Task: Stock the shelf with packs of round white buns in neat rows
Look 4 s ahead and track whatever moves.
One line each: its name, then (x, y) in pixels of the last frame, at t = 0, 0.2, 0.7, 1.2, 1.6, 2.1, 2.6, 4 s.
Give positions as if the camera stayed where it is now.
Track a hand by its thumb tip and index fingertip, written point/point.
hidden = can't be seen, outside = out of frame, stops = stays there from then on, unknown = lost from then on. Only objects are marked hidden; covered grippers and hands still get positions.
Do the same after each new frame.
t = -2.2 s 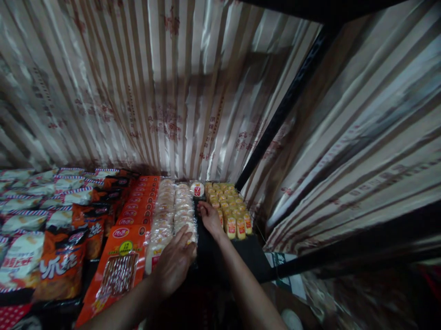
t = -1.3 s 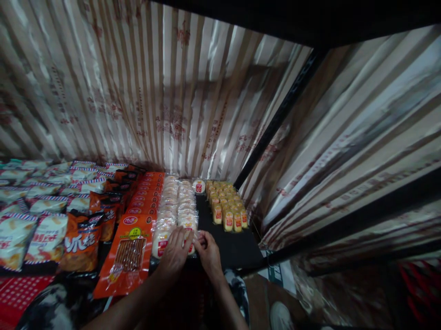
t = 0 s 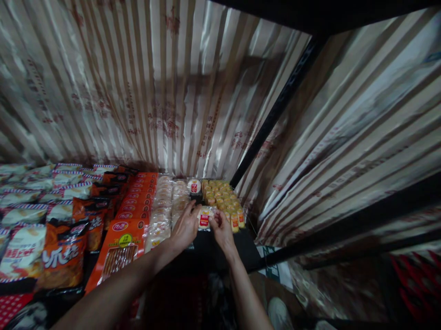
white bun pack with red label: (204, 219) (205, 216) (205, 209) (205, 202) (201, 198) (199, 197) (200, 193) (196, 188)
left hand: (195, 218)/(201, 205) (196, 215)/(202, 203) (197, 206)/(202, 195) (196, 198)/(202, 196) (194, 195)/(197, 196) (193, 193)/(195, 193) (194, 190)/(197, 187) unknown
right hand: (210, 217)/(211, 213) (211, 214)/(212, 210) (210, 207)/(212, 204) (210, 201)/(212, 199) (207, 200)/(207, 196) (201, 207)/(206, 194) (201, 214)/(198, 198) (198, 210)/(194, 195)

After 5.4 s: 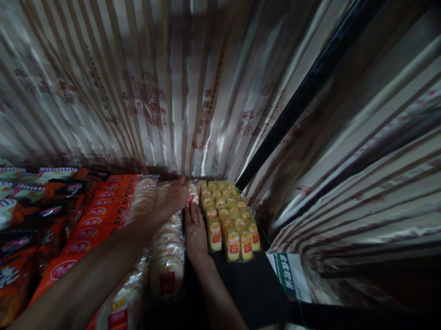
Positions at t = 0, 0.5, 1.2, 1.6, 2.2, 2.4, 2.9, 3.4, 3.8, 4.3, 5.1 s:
white bun pack with red label: (167, 278) (167, 278) (167, 278) (167, 278) (166, 288) (171, 288) (192, 259) (199, 231) (192, 218) (189, 210) (193, 203)
left hand: (185, 192)/(190, 185) (186, 191)/(189, 182) (182, 254)/(192, 234) (156, 294)/(163, 265) (146, 302)/(161, 269) (152, 305)/(163, 274) unknown
right hand: (190, 225)/(186, 205) (191, 224)/(183, 206) (192, 226)/(185, 213) (181, 276)/(180, 267) (180, 286)/(178, 289) (182, 295)/(181, 300) (205, 271)/(209, 269) (214, 240)/(213, 239) (207, 225)/(205, 223) (198, 234)/(196, 216) (192, 234)/(189, 212)

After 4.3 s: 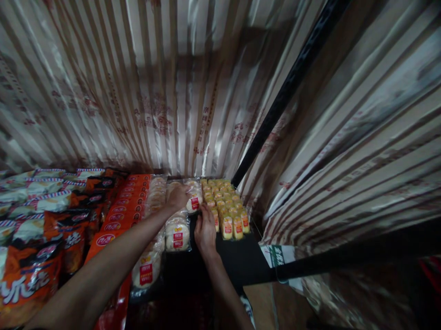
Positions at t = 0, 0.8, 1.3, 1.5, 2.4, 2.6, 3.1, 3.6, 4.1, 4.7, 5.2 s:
white bun pack with red label: (146, 270) (146, 270) (146, 270) (146, 270) (146, 270) (146, 270) (146, 270) (146, 270) (144, 268) (145, 275) (158, 278)
right hand: (201, 217)/(199, 205) (197, 220)/(194, 203) (194, 223)/(192, 204) (195, 223)/(192, 203) (195, 223)/(192, 204) (195, 222)/(192, 203) (198, 219)/(191, 204) (171, 257)/(167, 249) (155, 271)/(154, 268) (154, 278)/(154, 278) (168, 280)/(165, 268)

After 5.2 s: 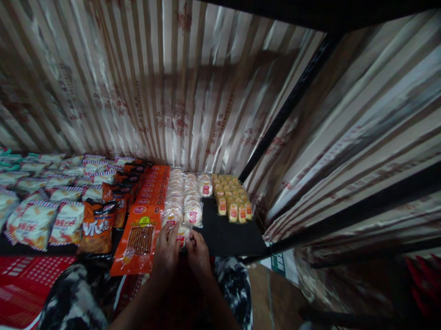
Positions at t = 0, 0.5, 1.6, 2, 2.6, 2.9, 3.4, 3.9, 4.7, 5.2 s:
white bun pack with red label: (182, 237) (203, 232) (222, 202) (216, 195) (211, 193) stops
left hand: (176, 237)/(178, 223) (195, 232)/(198, 217) (214, 198)/(219, 191) (208, 190)/(213, 186) (206, 187)/(208, 189) (204, 187)/(207, 189) (203, 188)/(206, 189) (202, 185)/(203, 187) (205, 193)/(205, 197) unknown
right hand: (189, 239)/(186, 233) (211, 232)/(208, 227) (227, 206)/(226, 203) (219, 203)/(224, 195) (213, 203)/(216, 191) (211, 204)/(213, 193) (209, 207)/(208, 195) stops

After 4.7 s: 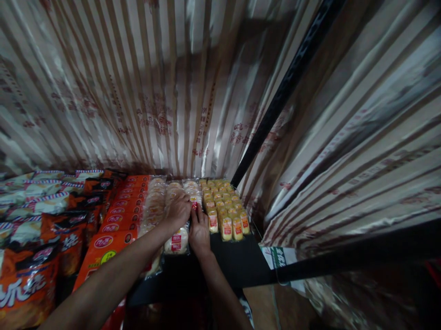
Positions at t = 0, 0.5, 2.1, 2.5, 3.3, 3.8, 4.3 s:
white bun pack with red label: (176, 241) (176, 241) (177, 235) (182, 242) (195, 229) (198, 219) (198, 214)
right hand: (195, 224)/(192, 207) (195, 223)/(192, 208) (185, 238)/(186, 237) (188, 243)/(193, 241) (201, 233)/(205, 223) (200, 236)/(201, 220) (198, 236)/(197, 217)

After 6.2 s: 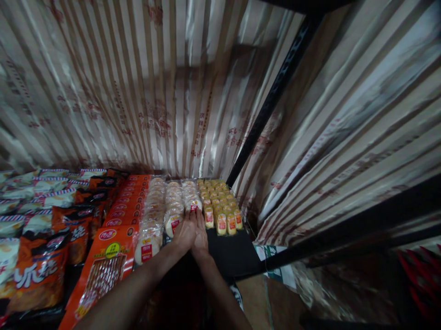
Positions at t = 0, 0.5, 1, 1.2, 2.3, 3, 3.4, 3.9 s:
white bun pack with red label: (174, 225) (174, 225) (174, 225) (174, 225) (173, 229) (187, 226) (191, 219) (193, 215)
right hand: (191, 227)/(190, 210) (195, 225)/(194, 209) (193, 226)/(194, 211) (194, 226)/(193, 211) (183, 227)/(183, 225) (197, 226)/(196, 219) (200, 222)/(201, 216) (199, 225)/(203, 211)

